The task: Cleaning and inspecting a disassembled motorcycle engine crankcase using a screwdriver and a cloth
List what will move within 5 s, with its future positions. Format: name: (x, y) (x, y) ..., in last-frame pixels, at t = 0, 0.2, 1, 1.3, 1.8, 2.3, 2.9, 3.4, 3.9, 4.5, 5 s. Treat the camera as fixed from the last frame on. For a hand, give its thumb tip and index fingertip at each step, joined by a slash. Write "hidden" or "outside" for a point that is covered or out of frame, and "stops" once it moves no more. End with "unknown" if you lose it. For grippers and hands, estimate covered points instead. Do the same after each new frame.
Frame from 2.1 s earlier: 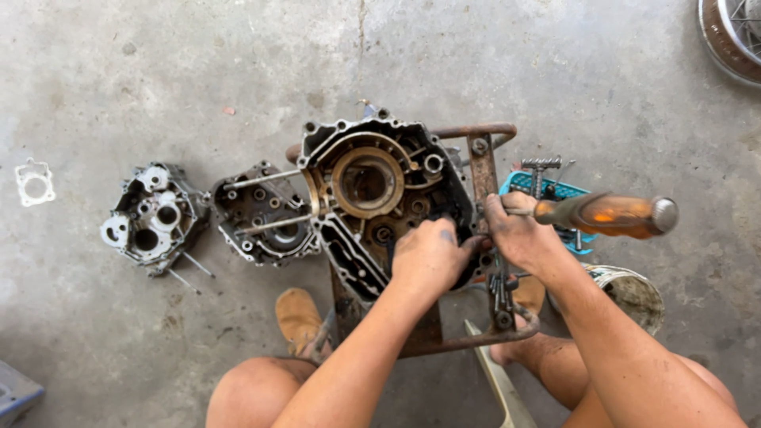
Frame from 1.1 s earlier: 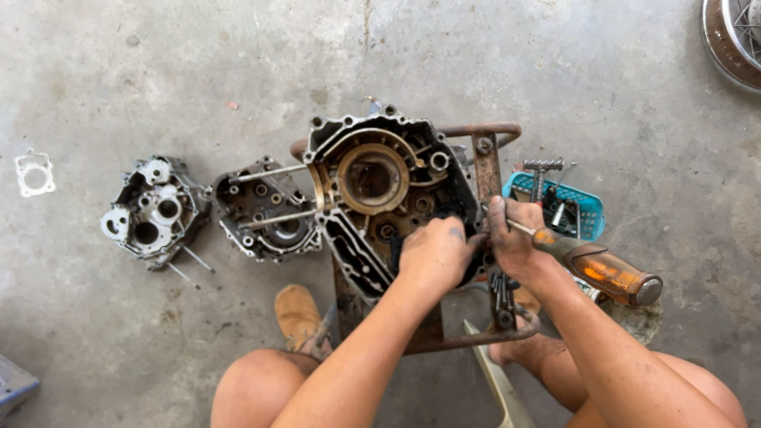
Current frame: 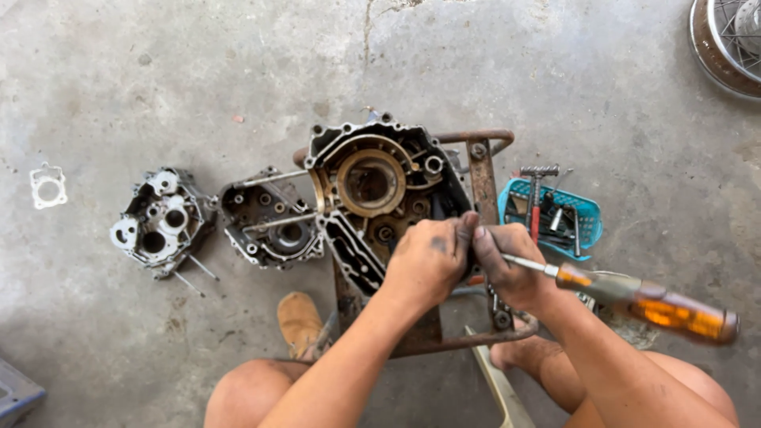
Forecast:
large screwdriver with orange and grey handle: (577, 279) (590, 279) (603, 238) (582, 245) (407, 282) (408, 315) (410, 297) (404, 309) (396, 325) stops
black cloth: (458, 244) (467, 275) (476, 269) (435, 248) (324, 342) hidden hidden (449, 304) (577, 235) (491, 215) (494, 226)
crankcase half with bronze-stained bore and long studs: (390, 209) (391, 213) (392, 217) (393, 216) (403, 234) (403, 234) (403, 234) (403, 234) (403, 234) (392, 210) (396, 212)
left hand: (475, 222)/(464, 251) (468, 216)/(465, 253) (469, 220)/(454, 251) (420, 210)/(407, 240) (355, 324)/(342, 296) (363, 307)/(357, 303) (364, 297)/(363, 304) (452, 314)/(447, 273) (507, 284)/(507, 248) (485, 274)/(466, 267) (485, 274)/(467, 271)
right hand: (480, 227)/(487, 266) (481, 236)/(496, 273) (490, 218)/(482, 244) (492, 250)/(467, 257) (454, 305)/(450, 314) (450, 321)/(452, 316) (455, 301)/(457, 297) (447, 294)/(444, 266) (619, 195)/(619, 207) (477, 217)/(489, 210) (477, 231)/(484, 219)

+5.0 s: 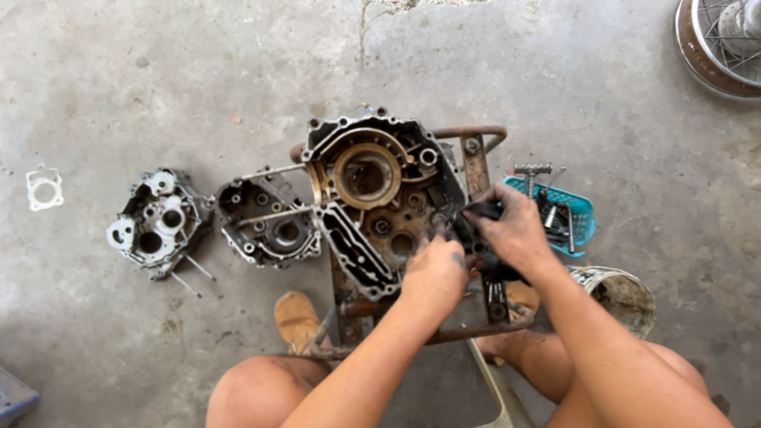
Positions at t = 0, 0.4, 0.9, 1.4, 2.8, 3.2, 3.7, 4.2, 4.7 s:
black cloth: (483, 216) (471, 184) (464, 163) (479, 195) (458, 208) (454, 236) (470, 227) (465, 217) (467, 230)
crankcase half with bronze-stained bore and long studs: (386, 202) (389, 199) (394, 198) (392, 201) (390, 221) (386, 228) (376, 226) stops
left hand: (474, 262)/(457, 261) (474, 268)/(461, 268) (480, 262)/(466, 270) (464, 272)/(448, 274) (360, 247)/(308, 207) (350, 246)/(311, 201) (452, 267)/(431, 185) stops
right hand: (467, 221)/(474, 209) (458, 183)/(472, 182) (450, 158)/(466, 160) (463, 196)/(468, 202) (451, 222)/(466, 219) (438, 256)/(460, 259) (466, 244)/(460, 219) (450, 223)/(461, 220) (453, 232)/(465, 230)

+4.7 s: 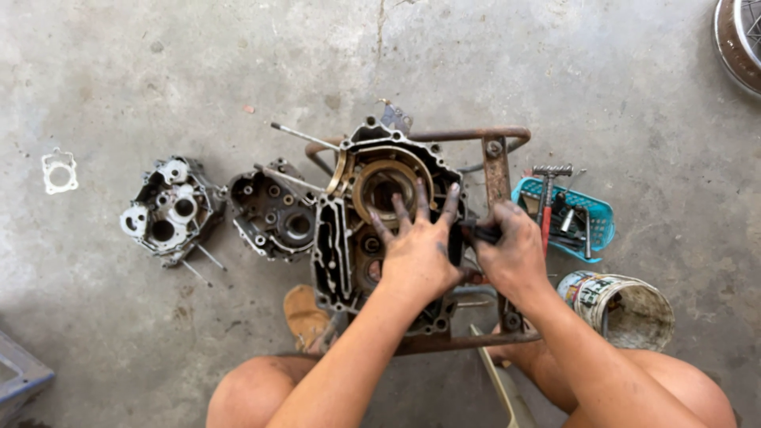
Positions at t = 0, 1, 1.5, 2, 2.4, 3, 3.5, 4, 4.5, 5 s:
black cloth: (483, 233) (483, 220) (484, 214) (483, 211) (483, 209) (484, 231) (478, 237) (481, 229) (486, 199) (482, 254)
left hand: (474, 275)/(452, 191) (474, 275)/(447, 185) (475, 276)/(448, 186) (476, 278)/(448, 186) (475, 276)/(448, 186) (472, 272)/(450, 183) (470, 269)/(451, 185) (467, 264)/(451, 190) (499, 253)/(504, 228) (472, 288)/(462, 248)
right hand: (468, 235)/(481, 233) (461, 220)/(480, 220) (467, 215)/(484, 216) (467, 213)/(485, 216) (464, 207)/(483, 212) (466, 232)/(483, 236) (467, 240)/(482, 242) (454, 238)/(466, 240) (484, 165)/(486, 164) (472, 279)/(482, 279)

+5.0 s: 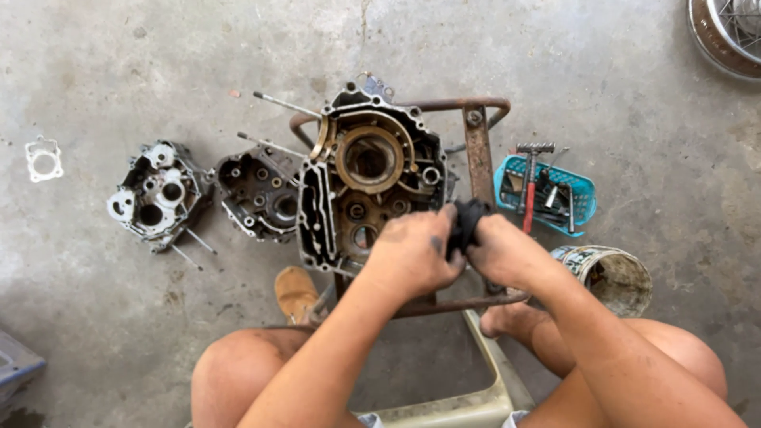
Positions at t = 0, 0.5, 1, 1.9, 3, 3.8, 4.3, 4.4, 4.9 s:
large screwdriver with orange and grey handle: hidden hidden hidden (469, 259) (548, 153) (517, 130) (521, 104) (519, 103) (507, 98)
black cloth: (466, 226) (464, 241) (462, 250) (437, 237) (364, 225) stops
left hand: (456, 255)/(446, 219) (429, 265)/(436, 220) (442, 271)/(447, 227) (411, 234)/(444, 224) (454, 220)/(437, 214) (455, 197)/(447, 187) (458, 213)/(451, 173) (455, 210)/(451, 177) (459, 209)/(454, 179)
right hand: (457, 251)/(466, 252) (442, 281)/(455, 277) (427, 295)/(441, 294) (496, 260)/(517, 246) (469, 167)/(477, 179) (487, 138)/(473, 151) (535, 95)/(513, 101) (531, 94)/(511, 100) (503, 85)/(497, 97)

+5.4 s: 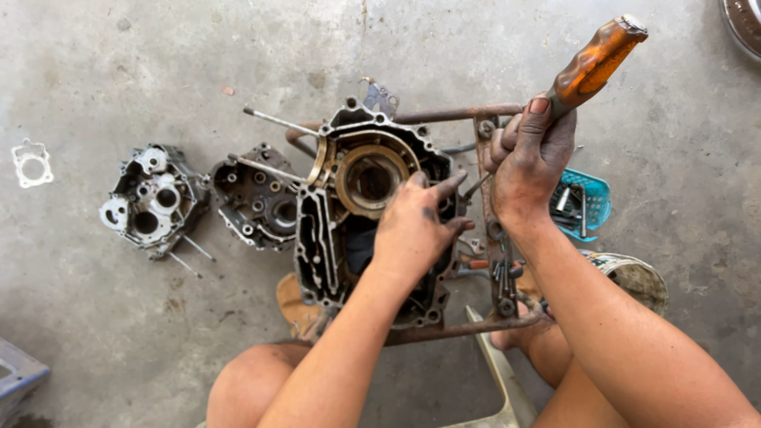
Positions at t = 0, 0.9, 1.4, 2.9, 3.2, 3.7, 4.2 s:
large screwdriver with orange and grey handle: (545, 112) (532, 144) (550, 112) (550, 124) (537, 112) (534, 123) (516, 124)
left hand: (465, 227)/(461, 182) (463, 239)/(461, 176) stops
right hand: (550, 95)/(540, 110) (534, 138)/(521, 139) (556, 93)/(542, 111) (547, 105)/(536, 124) (542, 97)/(531, 116) (533, 109)/(526, 126) (495, 125)/(502, 119)

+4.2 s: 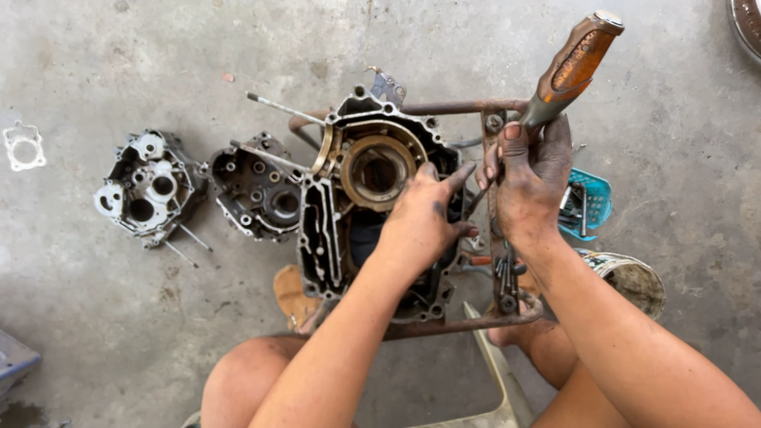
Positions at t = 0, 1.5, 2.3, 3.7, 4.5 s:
large screwdriver with orange and grey handle: (534, 117) (507, 99) (492, 126) (558, 113) (527, 118)
left hand: (471, 235)/(470, 171) (468, 240)/(454, 155) (467, 229)/(455, 157) (471, 242)/(458, 148) (475, 243)/(460, 148)
right hand: (511, 117)/(519, 110) (492, 105)/(489, 114) (469, 127)/(469, 128) (564, 104)/(546, 114) (550, 108)/(517, 117)

